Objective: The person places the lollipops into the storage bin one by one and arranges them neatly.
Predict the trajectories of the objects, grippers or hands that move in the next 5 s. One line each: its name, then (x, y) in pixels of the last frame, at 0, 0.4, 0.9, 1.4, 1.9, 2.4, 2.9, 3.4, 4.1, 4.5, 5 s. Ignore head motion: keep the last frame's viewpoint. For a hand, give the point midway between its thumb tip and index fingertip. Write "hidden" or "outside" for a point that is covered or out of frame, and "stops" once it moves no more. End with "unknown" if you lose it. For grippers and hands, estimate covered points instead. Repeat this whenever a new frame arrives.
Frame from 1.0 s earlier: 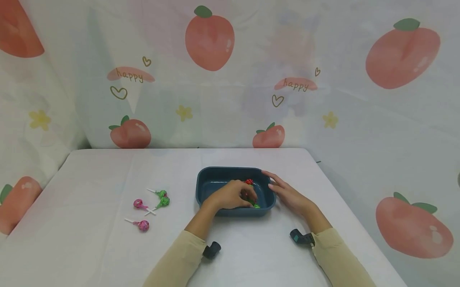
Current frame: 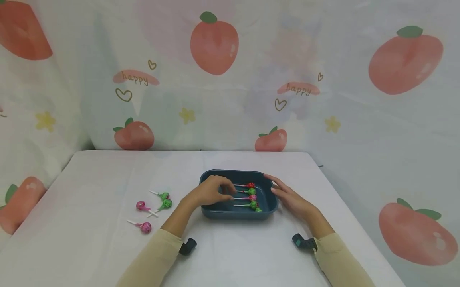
green lollipop: (164, 195) (164, 195) (164, 195) (164, 195) (164, 195) (164, 195) (164, 195) (165, 196) (165, 191) (168, 183) (176, 180)
left hand: (242, 195) (235, 193) (225, 194) (203, 185) (186, 186) (176, 191) (172, 193) (175, 195) (175, 191) (178, 184) (186, 180)

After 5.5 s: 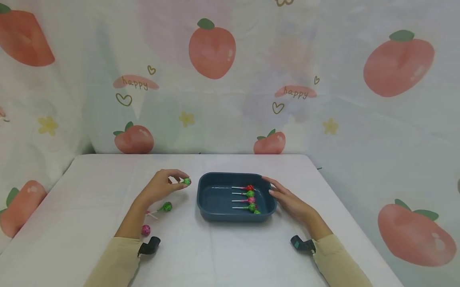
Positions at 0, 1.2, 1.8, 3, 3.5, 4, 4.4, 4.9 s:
green lollipop: (186, 182) (217, 182) (224, 184) (226, 185) (224, 188) stops
left hand: (197, 182) (227, 183) (234, 185) stops

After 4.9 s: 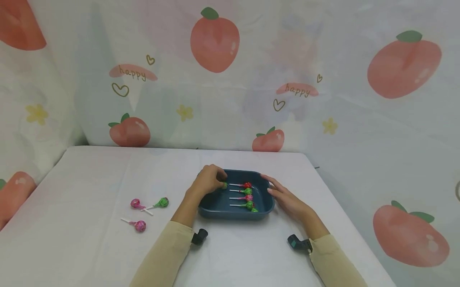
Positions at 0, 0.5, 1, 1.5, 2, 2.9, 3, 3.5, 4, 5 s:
left hand: (234, 181) (229, 183) (222, 180) (222, 181) (214, 185) (175, 195) (169, 196) (152, 199) (148, 199) (153, 198)

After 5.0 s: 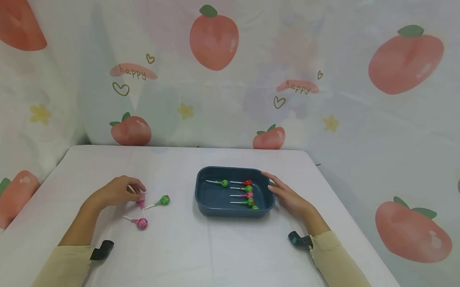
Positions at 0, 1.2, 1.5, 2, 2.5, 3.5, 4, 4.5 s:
pink lollipop: (140, 201) (144, 197) (144, 195) (152, 186) (167, 180) (211, 175) (222, 182) (227, 184)
left hand: (154, 196) (155, 199) (156, 197) (162, 187) (178, 181) (222, 177) (233, 182) (238, 185)

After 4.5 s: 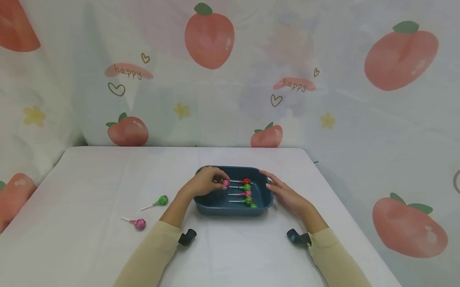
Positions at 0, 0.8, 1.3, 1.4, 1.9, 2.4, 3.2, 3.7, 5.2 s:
left hand: (236, 184) (233, 186) (231, 187) (231, 187) (231, 186) (232, 187) (231, 187) (231, 187) (216, 178)

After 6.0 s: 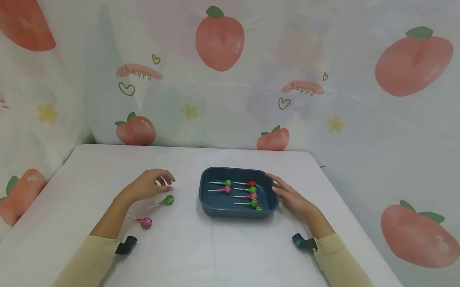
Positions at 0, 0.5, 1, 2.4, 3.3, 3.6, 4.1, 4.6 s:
green lollipop: (168, 200) (168, 200) (168, 198) (169, 196) (180, 189) (184, 185) (191, 181) (202, 180)
left hand: (182, 186) (178, 199) (177, 200) (180, 198) (189, 191) (195, 187) (202, 183) (213, 182)

